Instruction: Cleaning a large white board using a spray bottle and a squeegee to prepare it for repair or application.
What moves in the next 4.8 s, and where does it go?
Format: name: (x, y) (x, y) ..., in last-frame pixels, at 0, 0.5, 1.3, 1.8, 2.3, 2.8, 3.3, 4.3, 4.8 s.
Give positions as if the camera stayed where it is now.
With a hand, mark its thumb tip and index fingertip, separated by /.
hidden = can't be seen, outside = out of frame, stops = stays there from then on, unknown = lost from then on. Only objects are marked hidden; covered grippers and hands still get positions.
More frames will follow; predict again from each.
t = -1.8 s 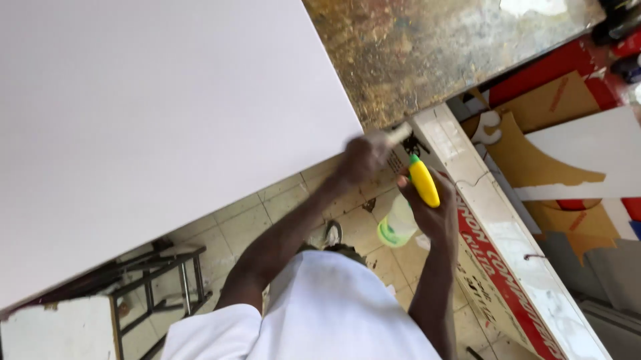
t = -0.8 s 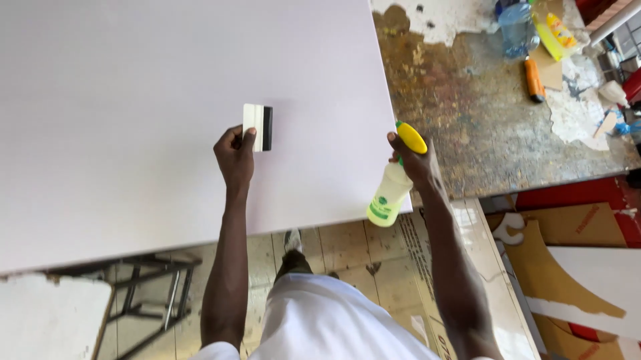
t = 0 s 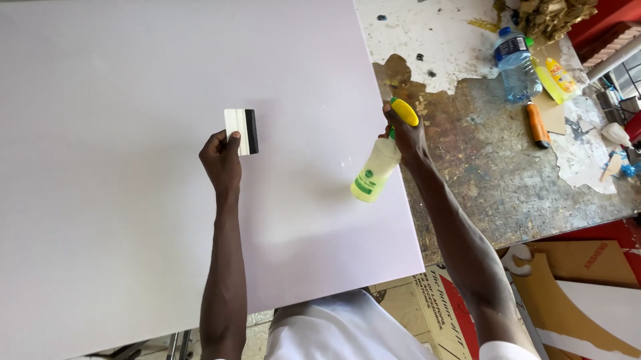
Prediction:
spray bottle with yellow and green trigger head: (382, 160) (391, 97) (487, 209) (473, 332) (377, 358) outside outside (240, 324) (136, 309)
white squeegee with black felt edge: (241, 131) (295, 87) (340, 128) (329, 222) (239, 273) outside outside outside outside
left hand: (235, 135)/(235, 133) (290, 92)/(289, 91) (334, 130)/(333, 130) (322, 225)/(321, 223) (234, 283)/(231, 280) outside outside outside outside
right hand: (382, 102)/(387, 122) (396, 41)/(392, 62) (487, 166)/(479, 175) (489, 294)/(479, 308) (369, 336)/(369, 314) outside outside (207, 294)/(217, 295) (80, 300)/(98, 287)

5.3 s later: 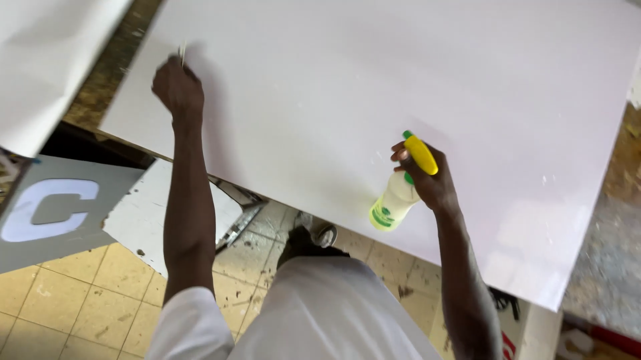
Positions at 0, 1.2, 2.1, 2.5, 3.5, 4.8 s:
spray bottle with yellow and green trigger head: (400, 190) (462, 354) outside outside outside outside
white squeegee with black felt edge: (182, 56) (392, 176) (394, 209) (533, 273) (474, 171) (586, 211)
left hand: (181, 67)/(180, 66) (391, 187)/(392, 189) (394, 221)/(400, 212) (537, 276)/(526, 247) (467, 175)/(459, 164) (532, 266)/(518, 260)
right hand: (398, 151)/(396, 154) (497, 344)/(489, 334) outside outside/(614, 359) outside (603, 216)/(599, 207)

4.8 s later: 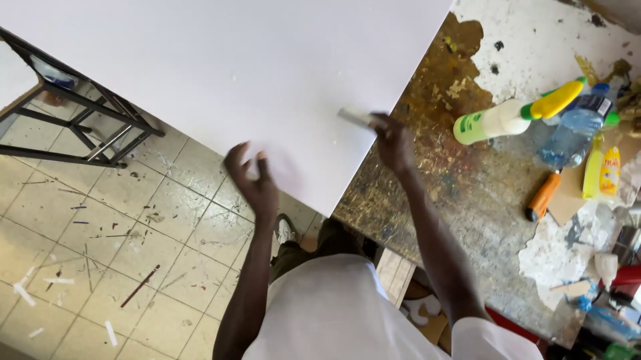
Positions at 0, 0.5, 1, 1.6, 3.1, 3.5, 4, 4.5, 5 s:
white squeegee with black felt edge: (359, 120) (323, 120) (366, 93) (339, 149) (234, 188) (388, 11) (240, 131) outside outside
left hand: (261, 152)/(245, 142) (234, 188)/(248, 177) (191, 259)/(200, 244) (207, 268)/(213, 253) (192, 135)/(186, 129) (268, 108)/(260, 94) outside (274, 28)/outside (273, 42)/outside
right hand: (376, 128)/(370, 116) (352, 140)/(336, 126) (385, 107)/(398, 101) (364, 174)/(358, 162) (275, 201)/(244, 186) (400, 26)/(393, 5) (257, 123)/(235, 121) (294, 5)/outside outside

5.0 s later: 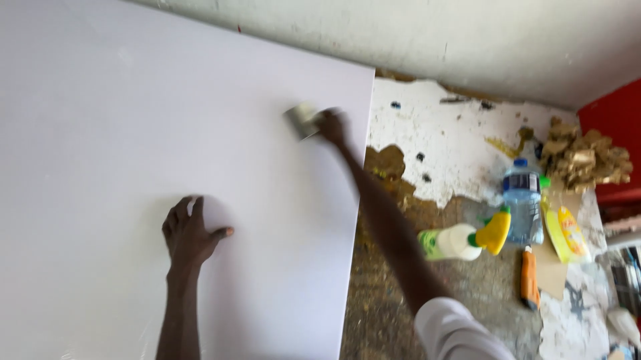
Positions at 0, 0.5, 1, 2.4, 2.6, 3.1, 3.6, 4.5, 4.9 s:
white squeegee with black felt edge: (303, 120) (287, 195) (262, 191) (214, 334) outside outside outside (224, 260) (312, 192)
left hand: (231, 231)/(199, 199) (239, 226)/(210, 197) (236, 234)/(204, 203) outside/(234, 359) outside outside outside outside outside
right hand: (316, 126)/(319, 120) (310, 192)/(307, 184) (283, 182)/(283, 179) (221, 343)/(227, 326) outside outside outside (251, 265)/(244, 263) (314, 204)/(308, 195)

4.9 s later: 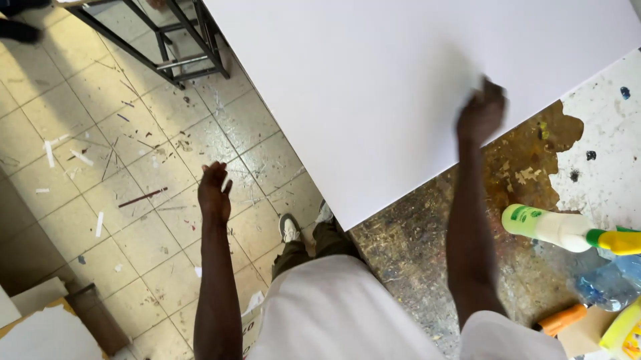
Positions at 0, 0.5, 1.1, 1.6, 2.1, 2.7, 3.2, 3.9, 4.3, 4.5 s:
white squeegee with black felt edge: (478, 85) (403, 130) (404, 162) (447, 132) (481, 86) (424, 39) (228, 62) outside (511, 44) outside
left hand: (205, 163)/(218, 161) (223, 173)/(240, 170) (268, 179)/(292, 180) (259, 166)/(278, 166) (244, 100)/(249, 104) (217, 60)/(225, 64) (217, 4)/outside outside outside outside
right hand: (466, 97)/(470, 84) (403, 149)/(400, 135) (398, 175)/(398, 169) (446, 146)/(449, 137) (475, 97)/(473, 89) (415, 60)/(415, 47) (250, 77)/(246, 59) (301, 29)/(298, 8) (486, 55)/(503, 44) outside

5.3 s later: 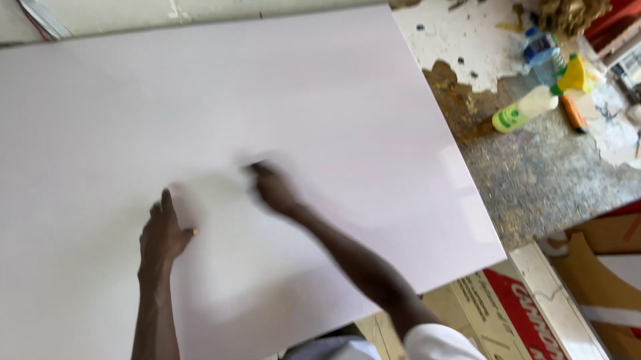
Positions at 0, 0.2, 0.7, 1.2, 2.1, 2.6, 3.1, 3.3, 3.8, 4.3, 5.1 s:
white squeegee with black felt edge: (247, 164) (392, 102) (337, 117) (172, 167) (397, 93) (201, 124) (228, 90) (117, 139) (159, 98) (226, 99) (93, 290)
left hand: (194, 231)/(165, 195) (198, 235)/(173, 204) (199, 227)/(149, 195) (178, 209)/(133, 173) (186, 203)/(141, 169) (176, 188)/(127, 155) (171, 203)/(119, 165) (160, 196)/(106, 159) (81, 220)/(46, 200) (65, 229)/(20, 207) outside
right hand: (266, 179)/(265, 168) (383, 118)/(386, 110) (340, 130)/(336, 121) (192, 181)/(181, 163) (390, 106)/(389, 100) (222, 133)/(214, 125) (248, 102)/(243, 96) (139, 144)/(125, 132) (188, 119)/(177, 106) (232, 122)/(227, 112) (124, 274)/(106, 271)

